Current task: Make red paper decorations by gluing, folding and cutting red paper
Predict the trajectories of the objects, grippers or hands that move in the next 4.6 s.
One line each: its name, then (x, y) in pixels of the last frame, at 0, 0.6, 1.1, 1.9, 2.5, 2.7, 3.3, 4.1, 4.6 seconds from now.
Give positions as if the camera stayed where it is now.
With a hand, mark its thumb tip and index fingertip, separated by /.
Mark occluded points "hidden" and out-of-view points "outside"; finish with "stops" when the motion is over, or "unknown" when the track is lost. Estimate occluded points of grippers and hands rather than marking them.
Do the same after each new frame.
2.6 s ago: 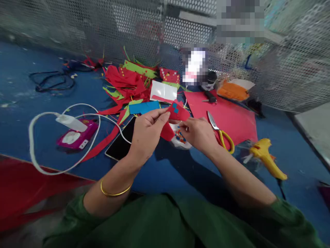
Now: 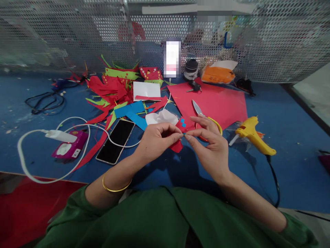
red paper cutout with blue dots: (180, 132) (181, 131) (179, 130) (176, 137) stops
small blue bead: (184, 135) (188, 134) (191, 133) hidden hidden hidden (182, 137) stops
left hand: (183, 134)/(181, 136) (185, 134)/(181, 137) (179, 132)/(177, 137) (183, 133)/(181, 142) (183, 135)/(182, 142) (184, 137)/(182, 142) (183, 137)/(180, 141) (181, 133)/(181, 137) (183, 131)/(180, 143)
right hand: (187, 134)/(185, 137) (189, 134)/(188, 137) (191, 131)/(192, 134) (187, 135)/(188, 139) (186, 136)/(187, 140) (186, 136)/(187, 140) (186, 135)/(191, 127) (187, 137)/(189, 133) (185, 138)/(185, 137)

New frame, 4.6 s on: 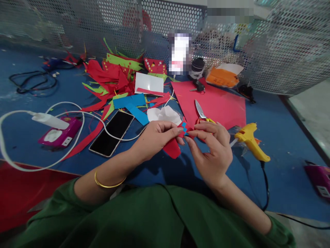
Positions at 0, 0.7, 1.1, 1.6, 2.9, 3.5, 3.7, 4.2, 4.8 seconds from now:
red paper cutout with blue dots: (178, 136) (179, 134) (181, 135) (182, 135) (187, 144) (191, 126) (189, 128) (183, 137) (186, 130)
left hand: (188, 129)/(183, 141) (185, 126)/(182, 138) (187, 129)/(183, 139) (185, 131)/(182, 140) (187, 136)/(184, 140) (152, 94)/(148, 107) (165, 104)/(157, 125) (184, 128)/(181, 131) (160, 100)/(158, 118)
right hand: (188, 137)/(188, 136) (198, 129)/(199, 122) (186, 134)/(190, 126) (194, 128)/(194, 123) (199, 131)/(198, 116) (209, 120)/(208, 112) (205, 123)/(205, 117) (191, 130)/(189, 124) (201, 125)/(201, 119)

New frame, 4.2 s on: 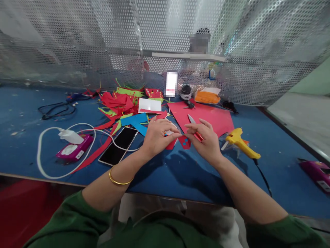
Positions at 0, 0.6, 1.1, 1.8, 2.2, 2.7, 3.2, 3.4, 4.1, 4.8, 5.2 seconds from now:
red paper cutout with blue dots: (180, 140) (182, 133) (185, 129) (186, 128) (186, 128) (185, 129) (185, 129) (186, 128) (187, 129) (184, 131) (189, 128)
left hand: (180, 132)/(178, 135) (160, 111)/(159, 125) (177, 129)/(174, 120) (164, 118)/(162, 129) (169, 120)/(170, 121) (159, 116)/(156, 128) (157, 111)/(157, 121) (143, 104)/(145, 126) (156, 111)/(158, 110) (176, 128)/(170, 133) (152, 106)/(149, 124)
right hand: (186, 133)/(184, 128) (193, 128)/(192, 123) (196, 125)/(197, 120) (198, 124)/(199, 120) (198, 124)/(198, 120) (196, 126)/(198, 121) (197, 126)/(197, 121) (199, 125)/(200, 120) (198, 125)/(199, 121) (196, 128)/(196, 124) (202, 124)/(202, 120)

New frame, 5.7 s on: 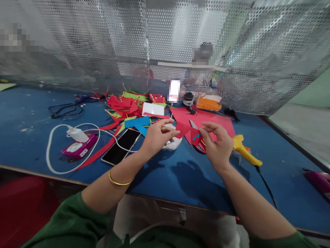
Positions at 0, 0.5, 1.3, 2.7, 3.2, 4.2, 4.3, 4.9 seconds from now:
red paper cutout with blue dots: (189, 132) (181, 128) (180, 127) (181, 133) (174, 130) stops
yellow hot glue gun: (243, 149) (243, 149) (241, 144) (185, 134) (181, 136) stops
left hand: (180, 132)/(175, 123) (175, 128)/(174, 119) (174, 127)/(172, 117) (178, 132)/(177, 123) (176, 129)/(174, 121) (175, 128)/(175, 124) (175, 126)/(175, 124) (177, 128)/(180, 124)
right hand: (201, 129)/(202, 125) (233, 139)/(240, 133) (236, 151)/(246, 153) (190, 146)/(195, 143) (185, 147)/(191, 148) stops

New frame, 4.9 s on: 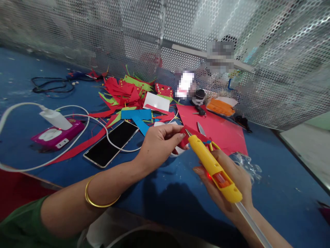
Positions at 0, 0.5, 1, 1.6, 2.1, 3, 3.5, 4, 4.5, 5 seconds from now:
red paper cutout with blue dots: (185, 137) (185, 137) (185, 138) (185, 138) (185, 138) (185, 138) (184, 138) (185, 136) (192, 136) (193, 127)
yellow hot glue gun: (214, 167) (215, 167) (215, 167) (215, 167) (215, 166) (215, 166) (214, 165) (215, 164) (265, 157) (262, 156)
left hand: (188, 135)/(192, 129) (188, 135)/(191, 131) (188, 135)/(191, 132) (187, 135)/(190, 131) (187, 135)/(190, 131) (187, 135)/(190, 132) (186, 135)/(189, 133) (187, 134)/(190, 131) (187, 132)/(186, 130) (184, 124)/(182, 121)
right hand: (194, 165)/(204, 165) (193, 165)/(206, 166) (194, 165)/(205, 164) (194, 164)/(206, 164) (194, 164)/(207, 165) (194, 164)/(207, 164) (194, 164)/(208, 166) (194, 165)/(208, 167) (240, 154)/(229, 156) (258, 166)/(262, 160)

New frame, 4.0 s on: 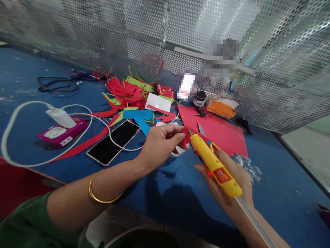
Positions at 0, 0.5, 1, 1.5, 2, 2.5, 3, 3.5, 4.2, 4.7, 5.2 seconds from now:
red paper cutout with blue dots: (186, 136) (193, 136) (194, 127) (174, 119) (160, 110) (161, 111) (162, 112) (159, 110) (198, 125) (193, 135) (195, 134)
yellow hot glue gun: (215, 165) (264, 158) (261, 158) (258, 165) (256, 171) stops
left hand: (188, 134)/(190, 131) (188, 132)/(187, 130) (186, 124)/(184, 122) (167, 117)/(166, 116) (152, 108)/(153, 108) (152, 109)/(154, 109) (153, 110)/(154, 110) (151, 108)/(151, 108) (191, 120)/(189, 118) (192, 129)/(187, 124) (192, 132)/(183, 132)
right hand: (195, 164)/(208, 167) (239, 154)/(228, 156) (257, 167)/(262, 161) unknown

